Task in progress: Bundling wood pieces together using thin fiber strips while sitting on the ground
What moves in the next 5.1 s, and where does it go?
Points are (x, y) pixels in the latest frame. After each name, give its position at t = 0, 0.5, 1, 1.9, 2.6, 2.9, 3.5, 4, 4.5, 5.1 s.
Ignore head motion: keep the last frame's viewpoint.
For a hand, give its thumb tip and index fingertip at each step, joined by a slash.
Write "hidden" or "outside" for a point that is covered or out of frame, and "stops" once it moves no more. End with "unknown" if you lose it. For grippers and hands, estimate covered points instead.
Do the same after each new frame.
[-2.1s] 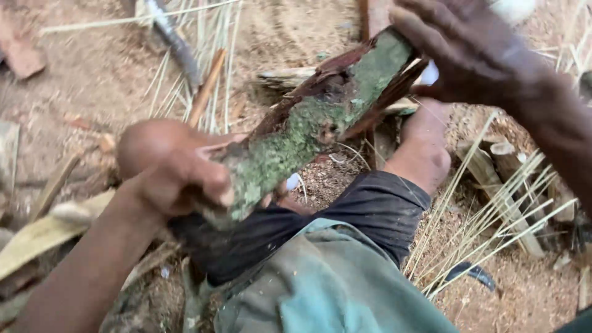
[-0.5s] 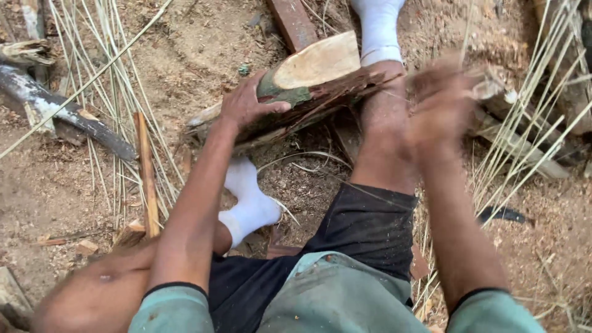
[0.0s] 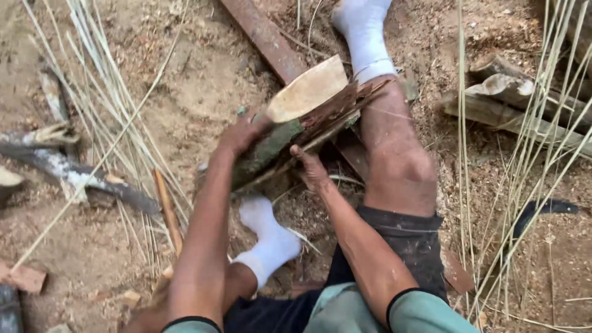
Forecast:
bundle of split wood pieces with mossy bark: (282, 130) (299, 126) (384, 282) (322, 281) (304, 271) (308, 261) (315, 308) (336, 329) (332, 314) (331, 311)
pale flat split wood slab: (301, 153) (327, 136) (397, 330) (320, 317) outside outside outside outside outside outside
left hand: (269, 119)/(264, 116) (296, 111)/(280, 114) (439, 273)/(379, 224) (335, 286)/(335, 219) (327, 262)/(330, 245) (318, 240)/(329, 232) (339, 299)/(337, 247) outside/(332, 250) (344, 330)/(336, 242) (337, 331)/(334, 244)
right hand: (289, 149)/(294, 141) (301, 125)/(310, 133) outside/(385, 246) (358, 295)/(334, 274) outside/(540, 300) outside outside (468, 263)/(487, 241) (462, 225)/(487, 225) (526, 253)/(525, 251)

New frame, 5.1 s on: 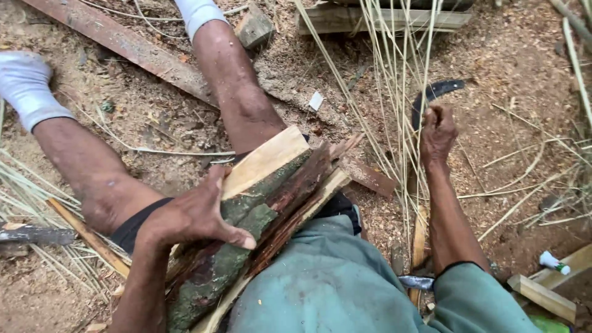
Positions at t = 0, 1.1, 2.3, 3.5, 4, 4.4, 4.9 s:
bundle of split wood pieces with mossy bark: (245, 231) (239, 224) (243, 226) (242, 233) (240, 233) (229, 235) (206, 245)
pale flat split wood slab: (276, 248) (270, 236) (276, 233) hidden hidden hidden hidden
thin pale fiber strip: (428, 65) (431, 83) (585, 0) (224, 105) (228, 103) (221, 92) (345, 245)
left hand: (250, 245)/(231, 176) (206, 144)/(221, 162) (226, 164)/(235, 161) (232, 178)/(243, 150) (237, 174)/(244, 139) (224, 187)/(232, 139) (210, 193)/(219, 137)
right hand: (431, 109)/(430, 108) (403, 115)/(406, 110) outside (354, 182)/(353, 180) (333, 200)/(328, 194) (351, 179)/(338, 175) (346, 247)/(330, 220)

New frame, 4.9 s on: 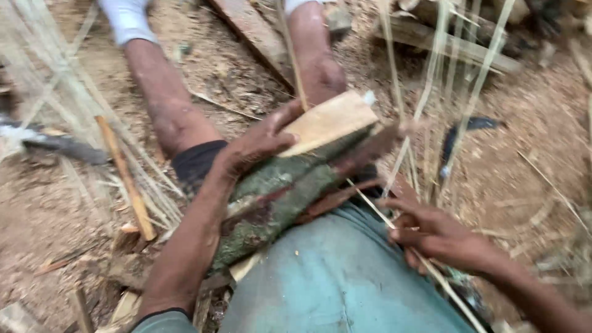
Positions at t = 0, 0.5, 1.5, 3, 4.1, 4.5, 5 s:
bundle of split wood pieces with mossy bark: (287, 185) (263, 192) (255, 202) (225, 207) (248, 196) (242, 204) (233, 203)
thin pale fiber strip: (393, 227) (294, 132) (293, 122) (275, 138) (317, 150) (322, 157) (316, 149)
left hand: (298, 142)/(307, 99) (299, 129)/(310, 105) (285, 109)/(288, 124) (237, 31)/(253, 68) (303, 140)/(296, 128) (314, 143)/(306, 137) (308, 144)/(303, 141)
right hand: (393, 230)/(377, 205) (309, 120)/(311, 126) (284, 81)/(287, 66) (328, 86)/(330, 139) (335, 221)/(338, 226) (332, 228)/(341, 229) (362, 192)/(378, 205)

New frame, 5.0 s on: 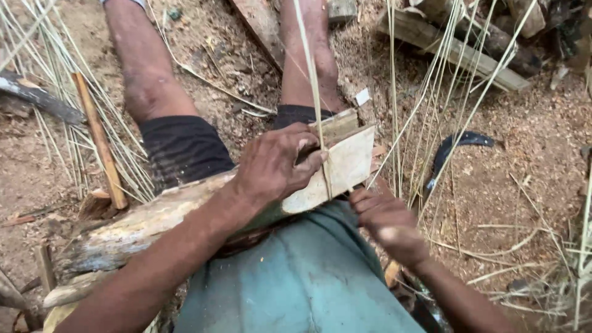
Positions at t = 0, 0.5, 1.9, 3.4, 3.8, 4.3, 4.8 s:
bundle of split wood pieces with mossy bark: (231, 205) (211, 209) (187, 207) (196, 201) (208, 196) (203, 196) (209, 197)
thin pale fiber strip: (325, 162) (331, 160) (336, 137) (333, 165) (335, 146) (345, 158) (336, 172)
left hand: (317, 156)/(313, 150) (324, 156)/(324, 145) (322, 153)/(321, 144) (327, 154)/(322, 148) (326, 155)/(323, 146) (327, 158)/(327, 151) (329, 162)/(330, 158)
right hand: (363, 216)/(376, 232) (428, 253)/(404, 233) (347, 110)/(363, 109) (360, 208)/(371, 208) (359, 97)/(371, 93) (427, 181)/(392, 167) (365, 218)/(379, 224)

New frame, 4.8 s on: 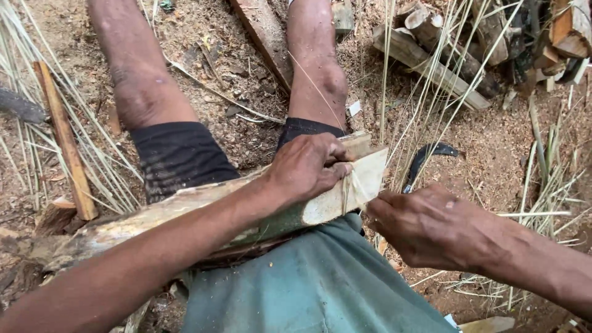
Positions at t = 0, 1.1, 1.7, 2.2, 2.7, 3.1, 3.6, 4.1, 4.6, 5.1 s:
bundle of split wood pieces with mossy bark: (231, 208) (267, 201) (260, 229) (281, 199) (264, 218) (274, 217) (261, 218) (254, 209) (250, 207) (259, 203)
thin pale fiber strip: (352, 176) (359, 160) (337, 153) (367, 166) (355, 172) (354, 172) (349, 160) (340, 157) (329, 151) (335, 156)
left hand: (345, 166)/(343, 161) (360, 145)/(339, 98) (259, 167)/(251, 172) (351, 154)/(358, 143) (364, 162)/(339, 165) (374, 134)/(354, 159) (361, 120)/(349, 144) (360, 119)/(346, 142) (346, 99)/(338, 128) (344, 104)/(336, 129)
right hand: (381, 221)/(395, 227) (378, 168)/(388, 166) (361, 158)/(368, 169) (391, 212)/(409, 191) (474, 118)/(460, 125) (403, 132)/(405, 129) (372, 139)/(392, 105) (370, 134)/(393, 104) (337, 137)/(350, 114) (358, 217)/(343, 176)

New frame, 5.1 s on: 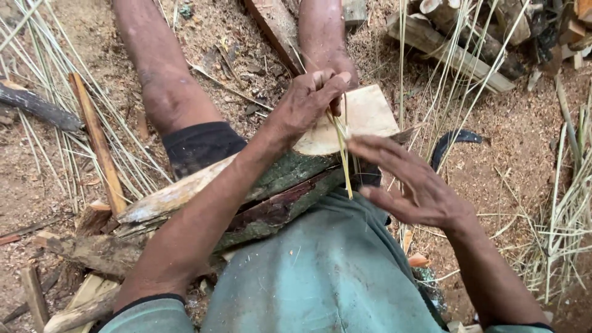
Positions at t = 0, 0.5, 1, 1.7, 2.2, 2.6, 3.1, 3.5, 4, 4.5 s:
bundle of split wood pieces with mossy bark: (268, 180) (275, 178) (285, 178) (291, 174) (285, 167) (280, 146) (291, 163) (283, 166) (281, 168) (275, 171)
thin pale fiber strip: (339, 131) (339, 135) (357, 144) (361, 145) (363, 168) (363, 149) (383, 159) (370, 162) (364, 154) (364, 151)
left hand: (345, 79)/(339, 106) (349, 83)/(339, 102) (371, 116)/(358, 126) (352, 102)/(345, 108) (353, 205)/(359, 127) (351, 166)/(353, 97) (370, 168)/(381, 141) (371, 158)/(370, 150) (378, 141)/(359, 141) (372, 135)/(356, 139)
right hand: (363, 189)/(347, 148) (330, 180)/(329, 174) (360, 196)/(352, 202) (368, 239)/(367, 246) (358, 237)/(357, 235) (376, 216)/(366, 228) (447, 167)/(427, 170) (442, 119)/(429, 126) (406, 129)/(400, 121) (396, 126)/(393, 122)

